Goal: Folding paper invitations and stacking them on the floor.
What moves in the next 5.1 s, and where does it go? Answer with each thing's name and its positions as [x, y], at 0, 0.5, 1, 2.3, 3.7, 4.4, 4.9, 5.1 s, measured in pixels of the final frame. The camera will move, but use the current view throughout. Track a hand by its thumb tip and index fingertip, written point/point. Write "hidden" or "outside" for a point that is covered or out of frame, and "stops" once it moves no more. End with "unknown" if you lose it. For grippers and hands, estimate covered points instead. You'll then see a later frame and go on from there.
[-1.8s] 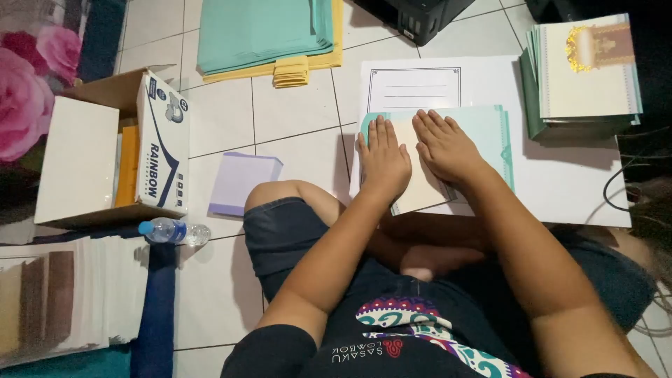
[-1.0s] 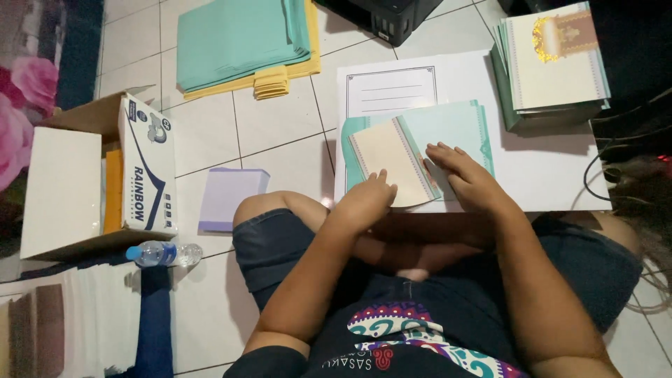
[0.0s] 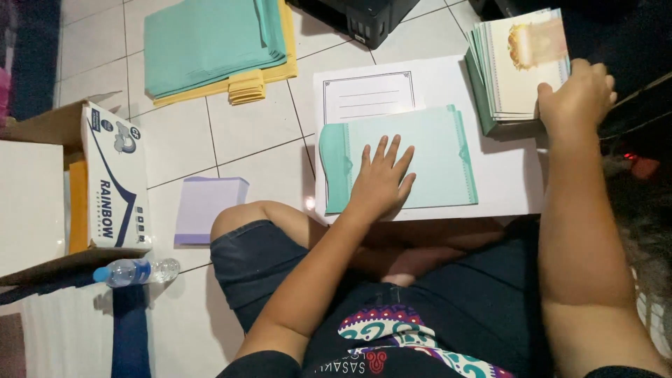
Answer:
cream and teal invitation with gold ornament: [401, 161] [401, 161] [407, 162] [373, 162] [373, 175] [369, 175] [369, 191] [384, 143]
left hand: [413, 176]/[410, 148] [410, 177]/[404, 151] [407, 175]/[404, 152] [378, 147]/[366, 106] [379, 162]/[376, 137] [394, 175]/[404, 151] [369, 161]/[389, 149] [339, 132]/[338, 129]
right hand: [549, 88]/[575, 71] [457, 179]/[484, 156] [455, 176]/[463, 147] [397, 184]/[404, 156] [392, 182]/[397, 154] [396, 191]/[402, 163] [432, 170]/[439, 145] [425, 173]/[434, 146]

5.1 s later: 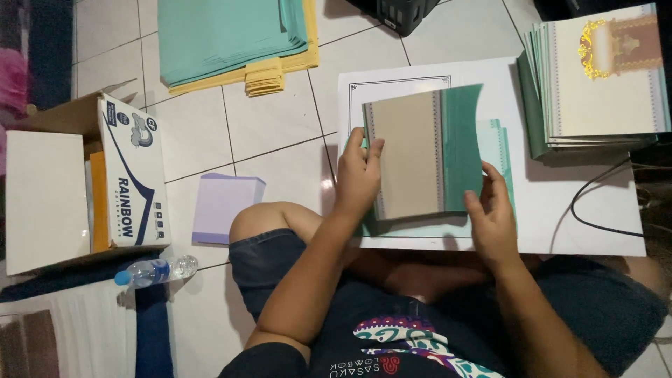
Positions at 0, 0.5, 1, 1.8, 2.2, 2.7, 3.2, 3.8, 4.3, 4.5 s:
cream and teal invitation with gold ornament: [422, 155] [409, 180] [414, 179] [412, 179] [414, 182] [415, 180] [411, 179] stops
left hand: [374, 142]/[373, 137] [432, 176]/[422, 141] [426, 177]/[424, 147] [421, 175]/[421, 145] [425, 165]/[441, 151] [442, 185]/[445, 177] [423, 170]/[424, 143] [428, 172]/[421, 140] [423, 172]/[422, 143] [443, 183]/[446, 163]
right hand: [468, 195]/[480, 164] [426, 222]/[434, 190] [431, 176]/[431, 145] [435, 208]/[439, 173] [435, 210]/[461, 162] [477, 190]/[466, 169] [438, 200]/[436, 172] [438, 202]/[438, 170] [439, 201]/[441, 168] [451, 201]/[446, 168]

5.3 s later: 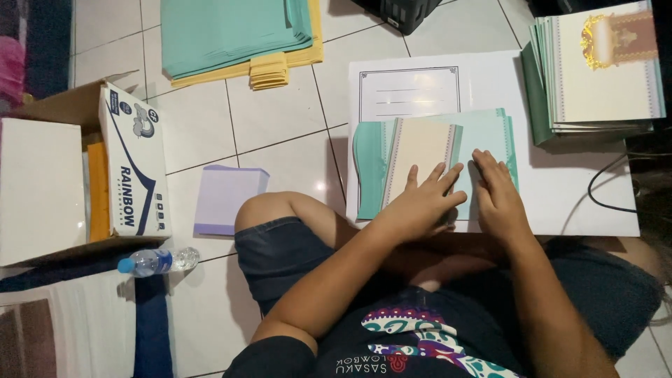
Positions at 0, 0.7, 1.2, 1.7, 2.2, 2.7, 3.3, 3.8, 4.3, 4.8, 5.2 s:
cream and teal invitation with gold ornament: [422, 168] [576, 68] [602, 62] stops
cream and teal invitation with gold ornament: hidden [431, 168] [431, 168] [431, 168] [438, 167] [446, 166] [446, 167] [417, 166] [412, 171] stops
left hand: [446, 227]/[468, 196] [460, 159]/[465, 129] [446, 166]/[437, 137] [434, 164]/[438, 137] [465, 166]/[459, 153] [462, 163]/[455, 159] [453, 156]/[453, 162] [411, 148]/[409, 124] [418, 158]/[418, 132] [419, 158]/[419, 133] [440, 174]/[451, 155]
right hand: [482, 184]/[473, 152] [606, 106]/[634, 69] [601, 106]/[615, 89] [506, 193]/[515, 181] [492, 196]/[488, 165] [466, 200]/[454, 176] [472, 199]/[462, 175] [435, 201]/[436, 170] [431, 169]/[437, 139] [437, 189]/[437, 157] [486, 176]/[485, 144]

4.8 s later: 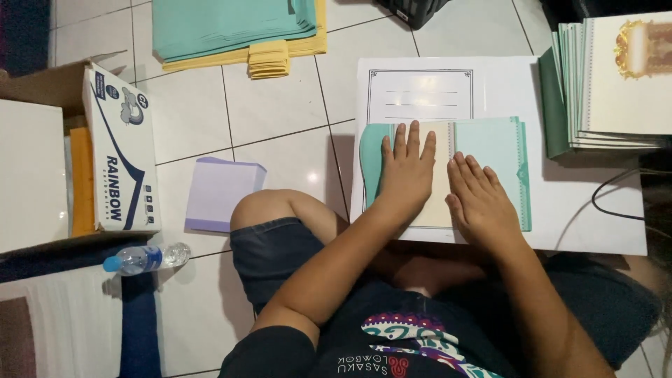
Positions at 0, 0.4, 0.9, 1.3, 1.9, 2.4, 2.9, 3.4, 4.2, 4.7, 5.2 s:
cream and teal invitation with gold ornament: [420, 174] [420, 175] [454, 160] [429, 173] [432, 173] [429, 173] [431, 171] [437, 174] [427, 173] [428, 172] [422, 175]
left hand: [430, 161]/[432, 135] [451, 179]/[463, 160] [424, 133]/[418, 122] [421, 157]/[434, 130] [442, 171]/[447, 141] [439, 168]/[441, 138] [428, 169]/[436, 137] [462, 185]/[466, 177] [442, 172]/[444, 143] [437, 170]/[438, 138] [454, 228]/[451, 173]
right hand: [448, 195]/[450, 161] [502, 186]/[504, 152] [482, 191]/[514, 151] [484, 190]/[468, 167] [450, 158]/[448, 129] [453, 180]/[451, 150] [456, 223]/[462, 184] [500, 192]/[485, 182] [452, 189]/[453, 159] [444, 151]/[447, 121] [454, 187]/[455, 155]

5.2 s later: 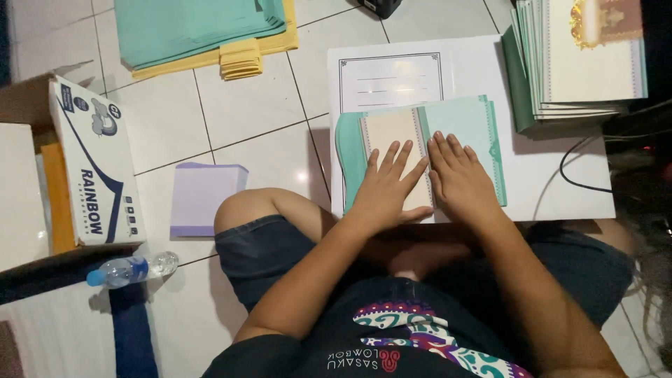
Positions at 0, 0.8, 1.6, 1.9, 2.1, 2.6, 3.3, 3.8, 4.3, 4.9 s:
cream and teal invitation with gold ornament: [399, 163] [436, 167] [609, 46] [539, 37] stops
left hand: [431, 212]/[425, 159] [400, 209]/[423, 182] [429, 164]/[427, 135] [429, 163]/[429, 135] [431, 165]/[436, 144] [422, 178]/[426, 144] [332, 60]/[313, 40] [338, 115]/[327, 94] [309, 119]/[309, 116] [427, 178]/[426, 150]
right hand: [430, 172]/[429, 142] [473, 168]/[451, 147] [610, 88]/[646, 70] [543, 104]/[550, 87] [439, 145]/[437, 125] [430, 151]/[426, 122] [411, 186]/[426, 158] [406, 173]/[422, 144] [412, 157]/[421, 129] [458, 147]/[451, 139]

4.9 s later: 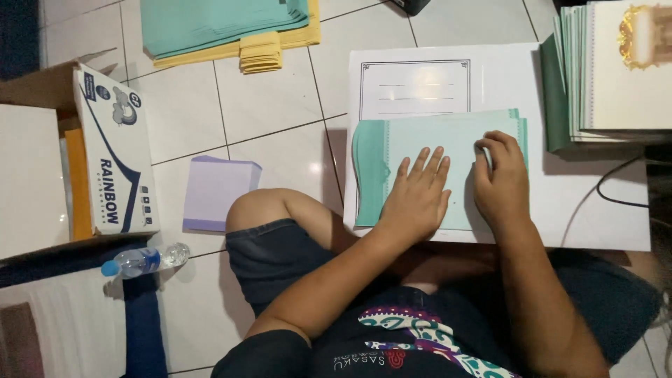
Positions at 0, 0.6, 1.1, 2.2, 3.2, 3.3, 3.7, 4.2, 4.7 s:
cream and teal invitation with gold ornament: [441, 171] [441, 171] [441, 171] [431, 166] [424, 166] [424, 166] [423, 167] [420, 168] [386, 182]
left hand: [447, 189]/[448, 158] [437, 185]/[454, 168] [451, 194]/[459, 166] [424, 161]/[425, 166] [434, 173]/[431, 143] [436, 177]/[434, 145] [432, 173]/[431, 143] [434, 176]/[428, 143] [415, 183]/[439, 178]
right hand: [482, 156]/[475, 147] [512, 203]/[498, 173] [523, 202]/[546, 180] [443, 203]/[445, 187] [450, 206]/[446, 185] [459, 191]/[452, 162] [452, 198]/[447, 162] [460, 173]/[456, 139] [506, 159]/[516, 126]

